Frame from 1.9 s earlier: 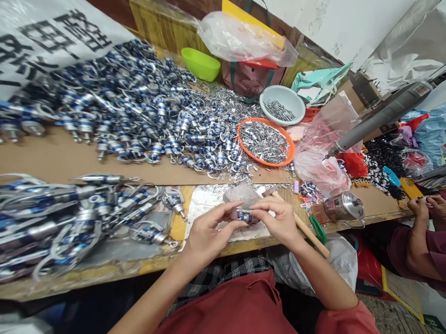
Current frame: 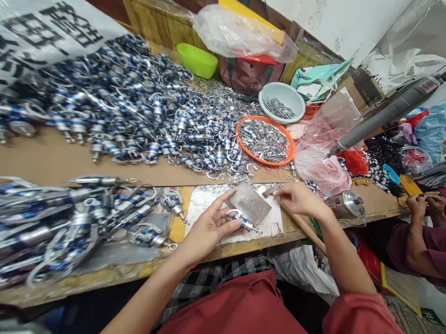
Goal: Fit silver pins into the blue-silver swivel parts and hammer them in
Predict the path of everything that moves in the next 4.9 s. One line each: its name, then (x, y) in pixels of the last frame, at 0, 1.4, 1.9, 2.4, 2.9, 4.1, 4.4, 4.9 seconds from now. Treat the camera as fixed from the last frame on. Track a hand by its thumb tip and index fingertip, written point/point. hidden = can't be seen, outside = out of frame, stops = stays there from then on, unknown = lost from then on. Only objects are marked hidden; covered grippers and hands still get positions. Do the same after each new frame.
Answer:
small wooden-handled hammer: (297, 219) (297, 219) (294, 215) (290, 223) (293, 208) (294, 214) stops
left hand: (242, 218)/(235, 190) (244, 220)/(243, 199) (245, 220)/(246, 216) (246, 219)/(226, 185) (247, 220)/(238, 195) (245, 222)/(244, 222) (245, 226)/(246, 217) (245, 230)/(251, 227)
right hand: (280, 197)/(270, 198) (252, 218)/(238, 221) (287, 213)/(287, 202) (291, 229)/(277, 215) (287, 210)/(282, 193) (282, 187)/(278, 188) (285, 188)/(278, 184) (253, 229)/(246, 234)

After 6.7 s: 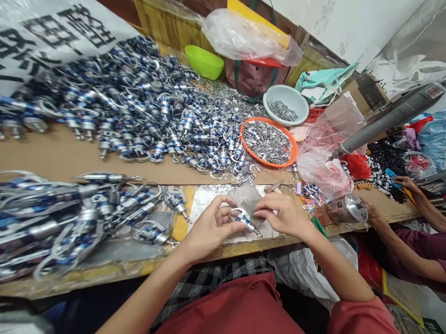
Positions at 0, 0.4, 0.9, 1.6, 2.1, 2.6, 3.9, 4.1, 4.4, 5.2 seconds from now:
small wooden-handled hammer: (294, 212) (294, 212) (295, 213) (293, 231) (299, 211) (295, 210) (302, 220) stops
left hand: (248, 225)/(234, 207) (247, 224)/(240, 203) (248, 225)/(250, 219) (248, 224)/(230, 209) unknown
right hand: (257, 210)/(255, 215) (251, 224)/(249, 227) (286, 207)/(286, 196) (292, 236)/(272, 218) (294, 208)/(293, 195) (284, 196)/(279, 189) (262, 178)/(259, 180) (252, 209)/(248, 212) (250, 217)/(246, 218) (254, 232)/(251, 229)

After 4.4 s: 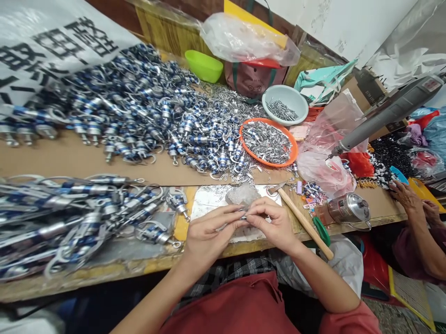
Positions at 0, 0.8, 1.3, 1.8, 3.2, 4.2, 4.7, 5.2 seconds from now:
small wooden-handled hammer: (301, 219) (301, 219) (301, 219) (301, 219) (301, 219) (298, 217) (290, 244) (293, 236)
blue-silver swivel part: (245, 215) (248, 223) (249, 234) (250, 225) (246, 223) stops
left hand: (239, 220)/(244, 213) (243, 226)/(248, 229) (246, 234)/(248, 239) (251, 226)/(244, 202) (247, 220)/(239, 192) stops
right hand: (249, 217)/(245, 217) (252, 231)/(249, 228) (260, 240)/(249, 239) (253, 234)/(248, 228) (261, 199)/(255, 201) (291, 215)/(288, 204) (290, 238)/(273, 222) (297, 235)/(284, 219)

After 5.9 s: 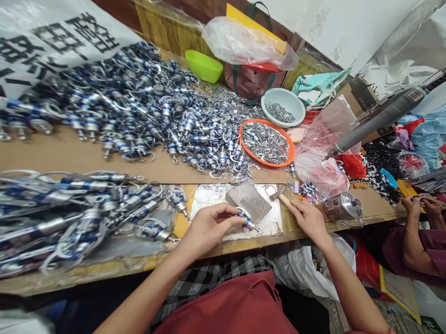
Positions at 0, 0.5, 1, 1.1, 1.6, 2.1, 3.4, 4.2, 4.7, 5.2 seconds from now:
small wooden-handled hammer: (298, 214) (302, 219) (302, 219) (302, 219) (302, 219) (302, 219) (302, 219) (297, 215) (290, 229) (306, 217)
left hand: (245, 218)/(241, 215) (243, 219)/(244, 218) (244, 222)/(248, 216) (242, 222)/(246, 221) (238, 222)/(242, 230) (242, 225)/(247, 232) (246, 217)/(237, 189) stops
right hand: (290, 205)/(287, 198) (267, 177)/(261, 176) (250, 219)/(243, 223) (252, 222)/(245, 221) (261, 232)/(248, 229) (261, 234)/(247, 232) (259, 206)/(248, 209) (290, 211)/(289, 204) (287, 230)/(269, 213) (299, 221)/(297, 204)

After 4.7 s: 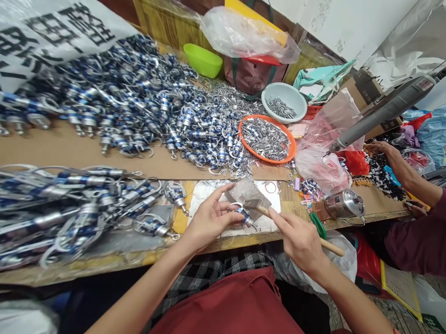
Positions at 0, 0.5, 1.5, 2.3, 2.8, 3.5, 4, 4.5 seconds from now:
small wooden-handled hammer: (290, 225) (306, 214) hidden (302, 218) stops
blue-silver swivel part: (245, 217) (246, 216) (247, 214) (245, 220) (252, 227) (244, 215) stops
left hand: (246, 213)/(234, 184) (247, 212)/(235, 185) (246, 214)/(244, 215) (242, 221)/(252, 215) (246, 225)/(247, 226) (247, 217)/(237, 194) (246, 213)/(235, 186) (245, 214)/(235, 186)
right hand: (287, 227)/(269, 209) (300, 218)/(298, 201) (269, 175)/(265, 176) (249, 220)/(243, 222) (263, 238)/(251, 234) (260, 189)/(253, 189) (259, 176)/(254, 176) (248, 207)/(242, 210)

